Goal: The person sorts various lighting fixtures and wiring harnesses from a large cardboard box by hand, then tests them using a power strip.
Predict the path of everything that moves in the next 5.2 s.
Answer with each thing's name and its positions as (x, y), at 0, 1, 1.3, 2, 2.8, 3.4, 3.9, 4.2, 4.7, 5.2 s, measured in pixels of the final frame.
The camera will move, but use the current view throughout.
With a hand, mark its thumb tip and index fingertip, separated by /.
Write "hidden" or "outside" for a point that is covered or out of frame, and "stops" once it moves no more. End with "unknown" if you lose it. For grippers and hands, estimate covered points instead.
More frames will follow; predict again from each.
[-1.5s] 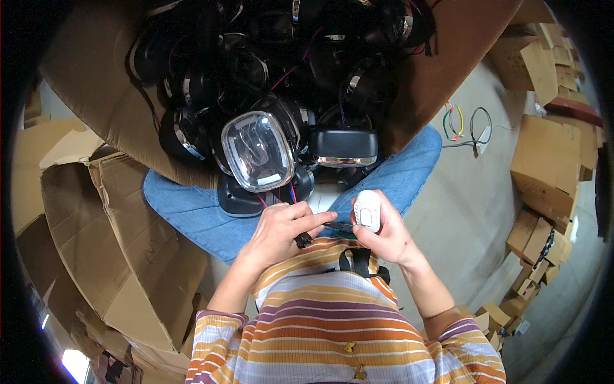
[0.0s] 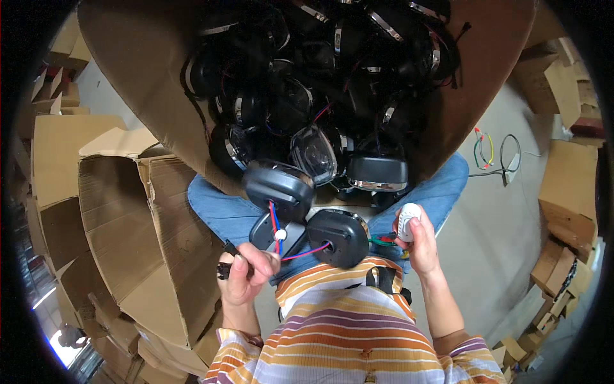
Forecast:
white tester switch with wires: (409, 222) (407, 233) (411, 240) (390, 239) (377, 206) (373, 210) (371, 208) (370, 208) (371, 213) (373, 219)
bunch of black headlights with wires: (297, 213) (289, 205) (286, 203) (282, 193) (280, 196) (279, 197) (280, 195) (279, 195) (278, 197) (279, 187)
black headlight with chrome rim: hidden hidden hidden (333, 210) (344, 204) (339, 206) (336, 204) (335, 204) (336, 207) (331, 212)
left hand: (239, 254)/(267, 268) (285, 127)/(273, 125) (277, 126)/(273, 124) (323, 193)/(325, 187) (331, 219)/(339, 206) (337, 221)/(343, 209) (332, 226)/(341, 212) (331, 227)/(341, 212) (331, 233)/(346, 212) (268, 184)/(272, 173)
right hand: (411, 216)/(398, 217) (409, 230)/(397, 227) (411, 236)/(400, 233) (380, 256)/(378, 232) (364, 222)/(364, 198) (361, 225)/(362, 203) (364, 223)/(363, 200) (365, 215)/(361, 200) (361, 223)/(362, 209) (363, 232)/(364, 213)

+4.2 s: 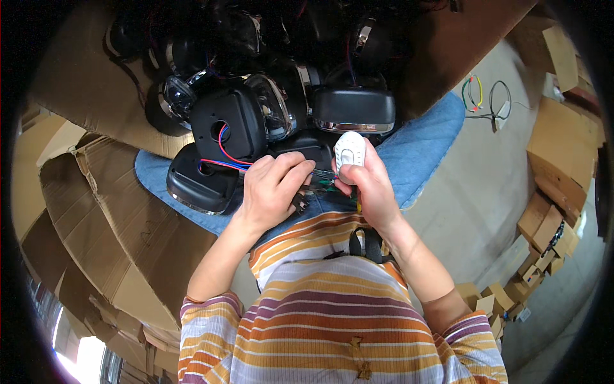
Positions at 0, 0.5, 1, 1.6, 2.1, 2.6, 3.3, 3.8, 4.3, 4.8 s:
white tester switch with wires: (349, 156) (351, 162) (354, 170) (350, 186) (387, 170) (402, 170) (404, 184) (397, 189) (389, 198) (391, 191)
bunch of black headlights with wires: (228, 149) (224, 153) (226, 139) (217, 161) (215, 202) (222, 189) (151, 255) (108, 218) (101, 223) (91, 230)
black headlight with chrome rim: (303, 152) (305, 156) (301, 161) (270, 191) (270, 220) (253, 186) (237, 151) (237, 151) (238, 150) (177, 188)
left hand: (301, 182)/(310, 163) (301, 190)/(317, 162) (210, 138)/(217, 122) (137, 208)/(167, 175) (307, 292)/(329, 275) (296, 193)/(299, 179) (71, 341)/(60, 327) (114, 221)/(115, 220) (288, 171)/(288, 156) (116, 231)/(127, 209)
right hand: (343, 165)/(337, 145) (338, 176)/(338, 157) (342, 187)/(342, 162) (342, 200)/(342, 175) (380, 185)/(378, 164) (394, 186)/(391, 167) (394, 199)/(390, 181) (389, 204)/(387, 182) (383, 216)/(378, 191) (386, 210)/(382, 188)

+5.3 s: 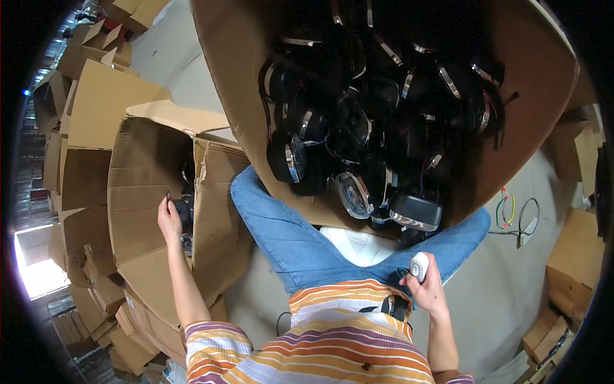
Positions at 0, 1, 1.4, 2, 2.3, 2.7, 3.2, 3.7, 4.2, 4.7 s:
white tester switch with wires: (419, 267) (411, 259) (407, 259) (400, 258) (399, 259) (394, 263) (393, 265) (380, 277) (376, 276) (403, 267)
bunch of black headlights with wires: (287, 156) (308, 170) (305, 176) (326, 211) (329, 211) (330, 211) (336, 217) (341, 229) (342, 232) (338, 217)
left hand: (169, 199)/(166, 195) (294, 203)/(294, 200) (332, 228)/(332, 222) (361, 254)/(365, 253) (360, 263)/(365, 263) (361, 267)/(366, 265) (361, 270)/(365, 270) (357, 286)/(361, 284) (355, 287)/(358, 286) (322, 222)/(322, 213)
right hand: (410, 277)/(414, 261) (406, 270)/(412, 253) (399, 270)/(405, 251) (391, 268)/(395, 252) (391, 271)/(393, 254) (386, 274)/(389, 257) (386, 276)/(388, 259) (377, 290)/(379, 272) (372, 282)/(377, 271) (394, 272)/(399, 261)

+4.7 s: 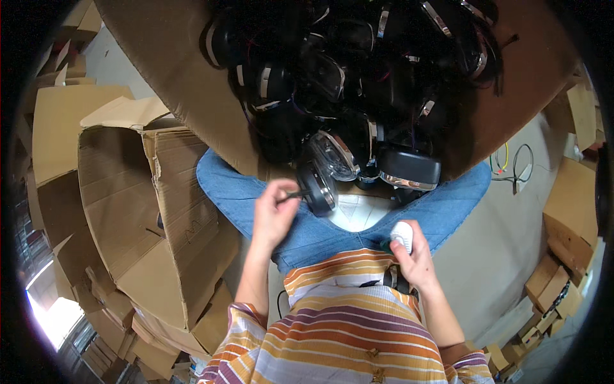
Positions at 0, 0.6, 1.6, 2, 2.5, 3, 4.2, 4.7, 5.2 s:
white tester switch with wires: (401, 237) (395, 241) (389, 239) (386, 238) (383, 238) (383, 236) (398, 249) (431, 242) (429, 242)
bunch of black headlights with wires: (316, 188) (313, 182) (315, 188) (310, 184) (309, 180) (303, 175) (333, 198) (336, 208) (338, 207)
left hand: (299, 197)/(296, 187) (266, 123)/(263, 122) (309, 170)/(314, 156) (289, 188)/(300, 177) (290, 197)/(292, 192) (327, 220)/(334, 206) (362, 263)/(368, 261) (397, 262)/(404, 263) (400, 263)/(405, 262)

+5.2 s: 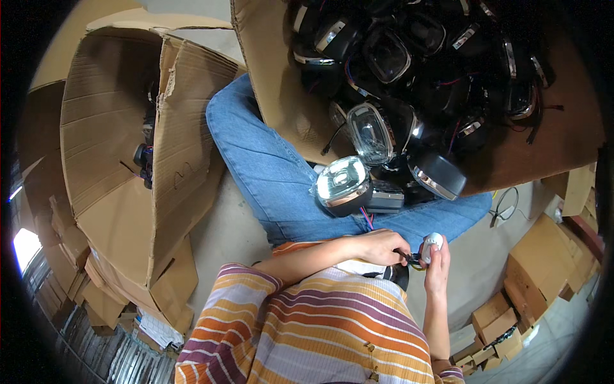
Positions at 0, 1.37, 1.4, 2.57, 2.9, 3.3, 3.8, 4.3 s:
white tester switch with wires: (432, 248) (416, 237) (416, 236) (416, 239) (416, 238) (433, 248) (450, 260) (442, 260)
bunch of black headlights with wires: (351, 188) (334, 168) (333, 166) (364, 135) (368, 140) (372, 156) (388, 177) (390, 177)
left hand: (400, 260)/(404, 261) (335, 126)/(331, 115) (334, 126)/(330, 115) (373, 188)/(387, 182) (379, 198)/(390, 189) (394, 237)/(408, 231) (408, 247)/(409, 247) (403, 240)/(401, 242)
right hand: (431, 247)/(427, 243) (410, 252)/(414, 235) (410, 250)/(415, 233) (407, 250)/(414, 229) (407, 248)/(416, 227) (420, 257)/(429, 236) (431, 272)/(444, 247) (429, 270)/(442, 247)

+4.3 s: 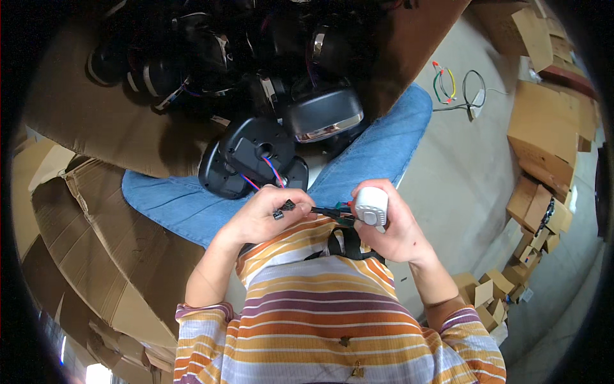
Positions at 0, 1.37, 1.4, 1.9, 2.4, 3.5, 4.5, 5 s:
white tester switch with wires: (370, 206) (458, 204) (457, 205) (463, 221) (451, 231) (448, 208) (418, 202) (411, 201)
bunch of black headlights with wires: (252, 158) (347, 174) (351, 173) (379, 177) (393, 184) (285, 189) (239, 167) (240, 170)
left hand: (308, 209)/(311, 211) (426, 223)/(423, 222) (427, 225)/(424, 224) (442, 237)/(435, 235) (429, 249)/(427, 252) (327, 189)/(347, 205) (189, 103)/(194, 99) (215, 130)/(221, 107)
right hand: (362, 225)/(356, 193) (454, 212)/(455, 191) (455, 213)/(455, 193) (459, 229)/(458, 211) (450, 239)/(448, 223) (460, 206)/(443, 197) (429, 201)/(409, 193) (409, 211)/(399, 195)

